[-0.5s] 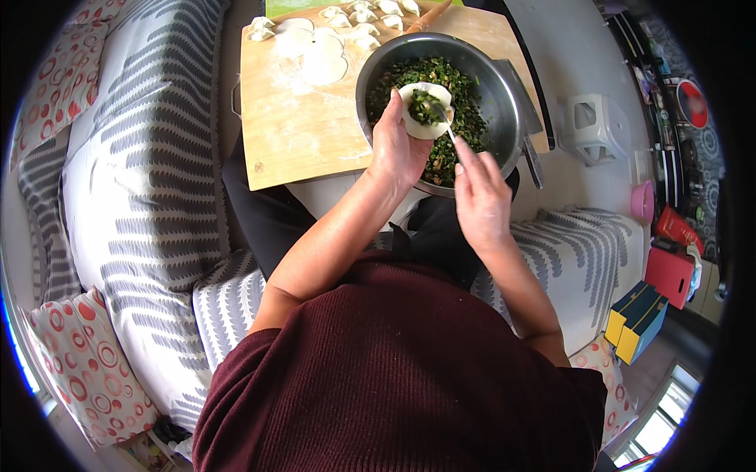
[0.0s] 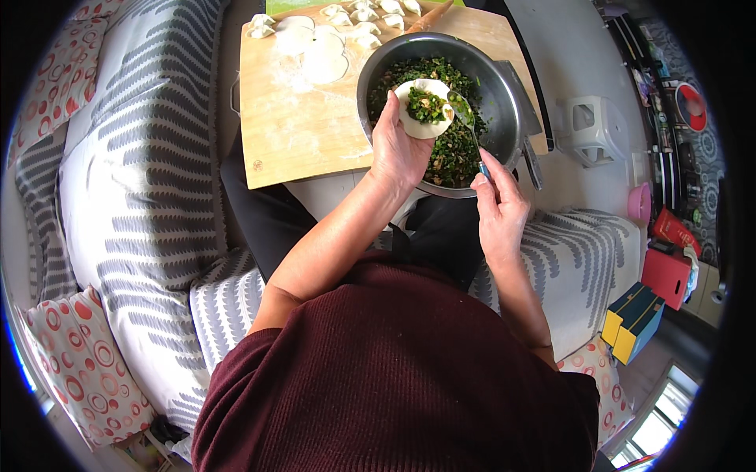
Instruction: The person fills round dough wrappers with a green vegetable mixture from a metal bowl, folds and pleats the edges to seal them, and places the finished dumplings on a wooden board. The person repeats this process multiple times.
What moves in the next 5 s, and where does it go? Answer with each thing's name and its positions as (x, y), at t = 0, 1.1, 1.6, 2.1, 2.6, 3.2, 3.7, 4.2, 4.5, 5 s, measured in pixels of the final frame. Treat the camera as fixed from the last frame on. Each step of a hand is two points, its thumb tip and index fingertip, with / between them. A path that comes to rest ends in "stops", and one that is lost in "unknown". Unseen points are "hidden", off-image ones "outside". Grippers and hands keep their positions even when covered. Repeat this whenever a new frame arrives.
white dumpling wrapper with green filling: (424, 107) (430, 117) (413, 114) (423, 122) (428, 132) (439, 139) (443, 148) (447, 137) (443, 132) (432, 122)
metal spoon with blue handle: (472, 133) (475, 128) (488, 132) hidden hidden (474, 178) stops
left hand: (386, 91)/(420, 82) (395, 93)/(433, 86) (378, 90)/(420, 85) (382, 91)/(429, 90) (403, 103)/(432, 104) (437, 122)/(457, 123) (444, 130)/(465, 133) (456, 143)/(466, 124) (457, 141)/(463, 121) (446, 134)/(453, 118)
right hand: (480, 176)/(482, 152) (491, 160)/(484, 133) (503, 166)/(498, 143) (450, 161)/(452, 143) (450, 163)/(449, 157) (455, 147)/(465, 144) (464, 139)/(472, 131) (472, 130)/(472, 122) (463, 125)/(460, 115) (446, 116)/(442, 105)

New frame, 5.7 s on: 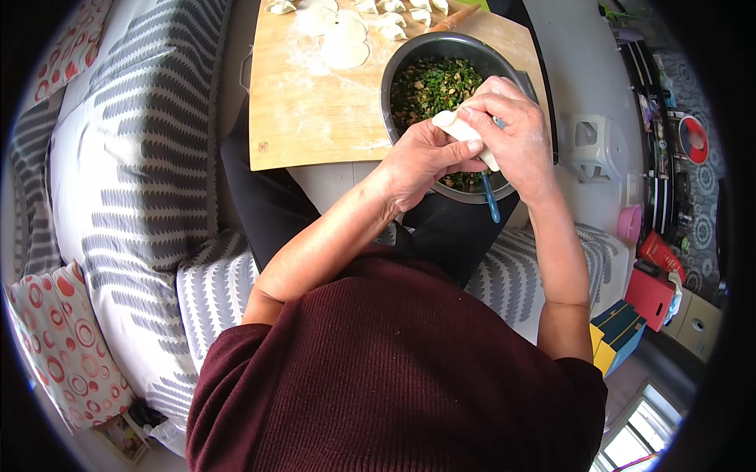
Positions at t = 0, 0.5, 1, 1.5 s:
left hand: (477, 140)/(485, 129) (474, 140)/(483, 135) (469, 130)/(481, 128) (476, 133)/(480, 112)
right hand: (463, 113)/(461, 107) (452, 112)/(450, 110) (481, 86)/(467, 78) (489, 151)/(509, 128)

